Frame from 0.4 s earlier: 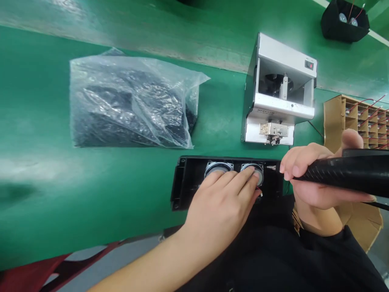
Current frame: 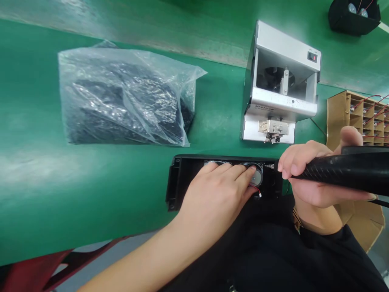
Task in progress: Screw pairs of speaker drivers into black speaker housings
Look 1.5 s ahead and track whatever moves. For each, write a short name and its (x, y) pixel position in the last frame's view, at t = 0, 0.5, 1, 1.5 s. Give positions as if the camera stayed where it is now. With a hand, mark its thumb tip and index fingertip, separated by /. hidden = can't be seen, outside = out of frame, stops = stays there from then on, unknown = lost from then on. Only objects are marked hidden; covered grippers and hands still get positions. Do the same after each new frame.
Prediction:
black electric screwdriver: (343, 170) (338, 168) (331, 164) (326, 167)
right hand: outside/(356, 134) outside/(352, 132) (376, 206)/(342, 133) outside/(341, 138)

